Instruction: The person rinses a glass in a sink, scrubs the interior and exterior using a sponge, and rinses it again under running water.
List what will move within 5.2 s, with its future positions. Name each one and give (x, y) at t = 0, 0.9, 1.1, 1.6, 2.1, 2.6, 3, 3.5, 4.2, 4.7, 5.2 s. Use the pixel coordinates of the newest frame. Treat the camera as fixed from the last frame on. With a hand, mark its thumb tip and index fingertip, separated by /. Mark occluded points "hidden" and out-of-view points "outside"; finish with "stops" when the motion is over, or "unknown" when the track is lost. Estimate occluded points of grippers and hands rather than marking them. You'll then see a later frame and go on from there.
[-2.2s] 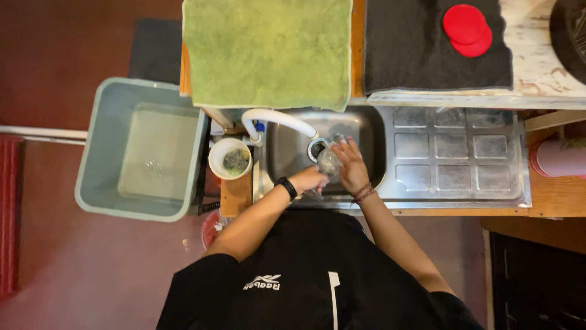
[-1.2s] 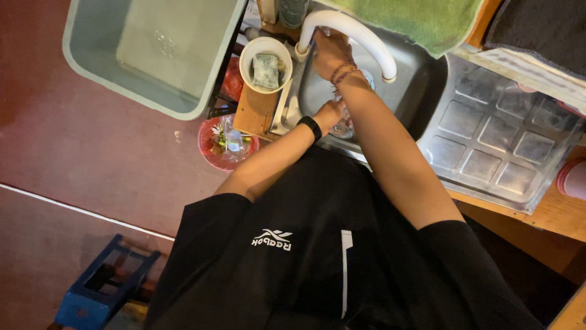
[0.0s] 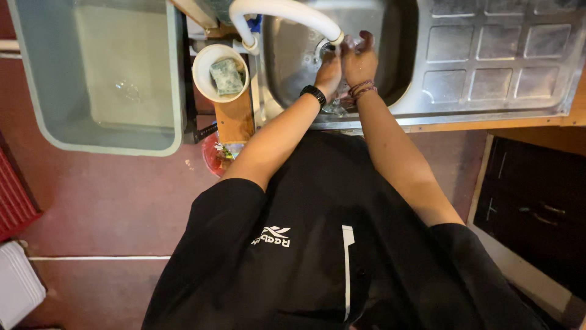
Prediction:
clear stemmed glass: (337, 92) (343, 65) (342, 68) (340, 63) (352, 65) (350, 63) (346, 60) (347, 73) (326, 78) (327, 74) (349, 71)
left hand: (337, 51)/(342, 58) (342, 42)/(349, 50) (350, 45)/(341, 50) (360, 61)/(348, 47) (379, 66)/(367, 44) (374, 62)/(362, 44) (368, 57)/(354, 41) (347, 44)/(339, 32) (313, 65)/(326, 67) (307, 61)/(315, 72) (363, 62)/(340, 49)
right hand: (345, 40)/(362, 35) (348, 55)/(357, 47) (352, 53)/(347, 67) (363, 54)/(340, 65) (374, 57)/(348, 68) (373, 55)/(347, 64) (367, 49)/(348, 57) (362, 52)/(341, 66) (316, 65)/(321, 63) (372, 37)/(366, 40) (362, 78)/(356, 75)

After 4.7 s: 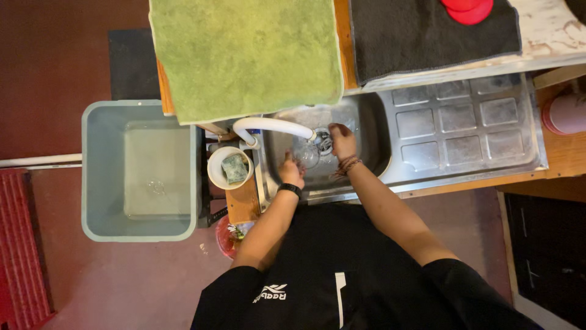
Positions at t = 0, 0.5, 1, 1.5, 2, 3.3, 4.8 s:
clear stemmed glass: (306, 157) (320, 152) (322, 154) (322, 153) (309, 142) (318, 144) (315, 153)
left hand: (287, 150)/(296, 156) (326, 144)/(307, 139) (330, 145)/(309, 134) (316, 139)/(306, 131) (300, 150)/(308, 150) (314, 134)/(313, 138) (321, 145)/(310, 132)
right hand: (331, 125)/(328, 128) (334, 154)/(330, 153) (332, 158)/(327, 156) (335, 157)/(330, 163) (310, 146)/(304, 129) (312, 157)/(321, 129) (330, 139)/(309, 154)

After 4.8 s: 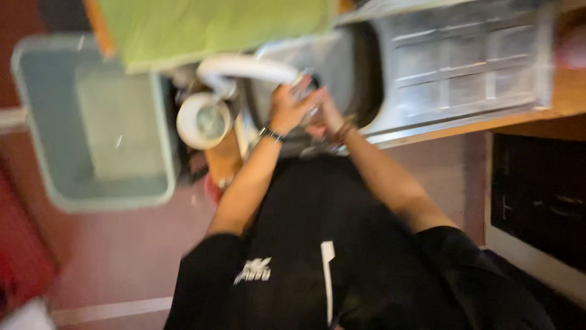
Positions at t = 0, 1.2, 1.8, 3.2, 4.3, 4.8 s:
clear stemmed glass: (309, 103) (300, 106) (293, 102) (294, 92) (317, 109) (305, 101)
left hand: (316, 93)/(304, 77) (290, 87)/(304, 89) (289, 105)/(279, 91) (288, 78)/(254, 57) (326, 99)/(318, 98) (288, 81)/(292, 83)
right hand: (327, 86)/(302, 104) (296, 114)/(310, 93) (297, 116)/(308, 89) (292, 120)/(306, 84) (336, 89)/(305, 109) (317, 101)/(310, 81)

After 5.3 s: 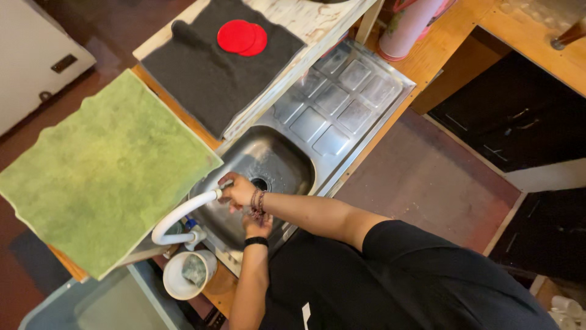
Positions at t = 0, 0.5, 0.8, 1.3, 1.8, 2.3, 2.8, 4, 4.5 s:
clear stemmed glass: (247, 209) (248, 207) (250, 203) (254, 202) (255, 198) (250, 201) (251, 193) (235, 202) (238, 200)
left hand: (247, 204)/(256, 192) (240, 202)/(249, 199) (239, 202)/(245, 207) (246, 193)/(245, 196) (244, 193)/(243, 195) (258, 195)/(256, 198) (251, 188)/(252, 194) (219, 206)/(229, 195) (228, 195)/(229, 195)
right hand: (222, 196)/(220, 184) (228, 210)/(231, 199) (235, 194)/(236, 190) (248, 179)/(245, 191) (255, 176)/(243, 183) (253, 178)/(243, 187) (254, 179)/(242, 184) (230, 204)/(230, 197) (234, 204)/(231, 199)

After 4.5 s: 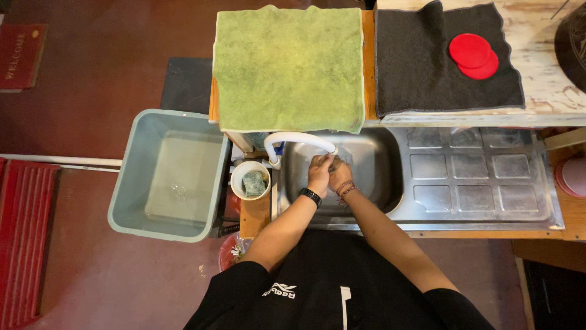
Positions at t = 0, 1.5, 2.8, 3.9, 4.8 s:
clear stemmed glass: (331, 167) (343, 165) (341, 177) (325, 170) (337, 175)
left hand: (330, 157)/(329, 157) (352, 172)/(336, 154) (350, 165)/(338, 171) (311, 157)/(311, 168) (329, 154)/(331, 154)
right hand: (325, 167)/(325, 162) (355, 151)/(340, 152) (354, 163)/(330, 174) (334, 168)/(329, 160) (352, 176)/(345, 175)

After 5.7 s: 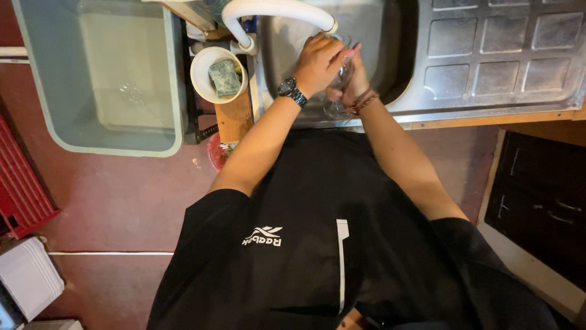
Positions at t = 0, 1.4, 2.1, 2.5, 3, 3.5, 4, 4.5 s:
clear stemmed glass: (340, 78) (345, 59) (355, 56) (398, 66) (429, 70) (371, 84) (356, 85) (342, 52)
blue tap handle: (249, 25) (249, 25) (249, 25) (274, 26) (277, 22) (360, 42) stops
left hand: (351, 51)/(342, 51) (355, 42)/(350, 42) (324, 53)/(327, 59) (282, 20)/(276, 7) (273, 8)/outside (342, 60)/(358, 77) (357, 74)/(358, 61) (319, 72)/(333, 37)
right hand: (364, 43)/(329, 58) (345, 62)/(341, 62) (376, 65)/(389, 42) (386, 78)/(401, 55) (416, 77)/(430, 62) (357, 93)/(371, 83) (375, 126)/(363, 100) (402, 177)/(406, 166)

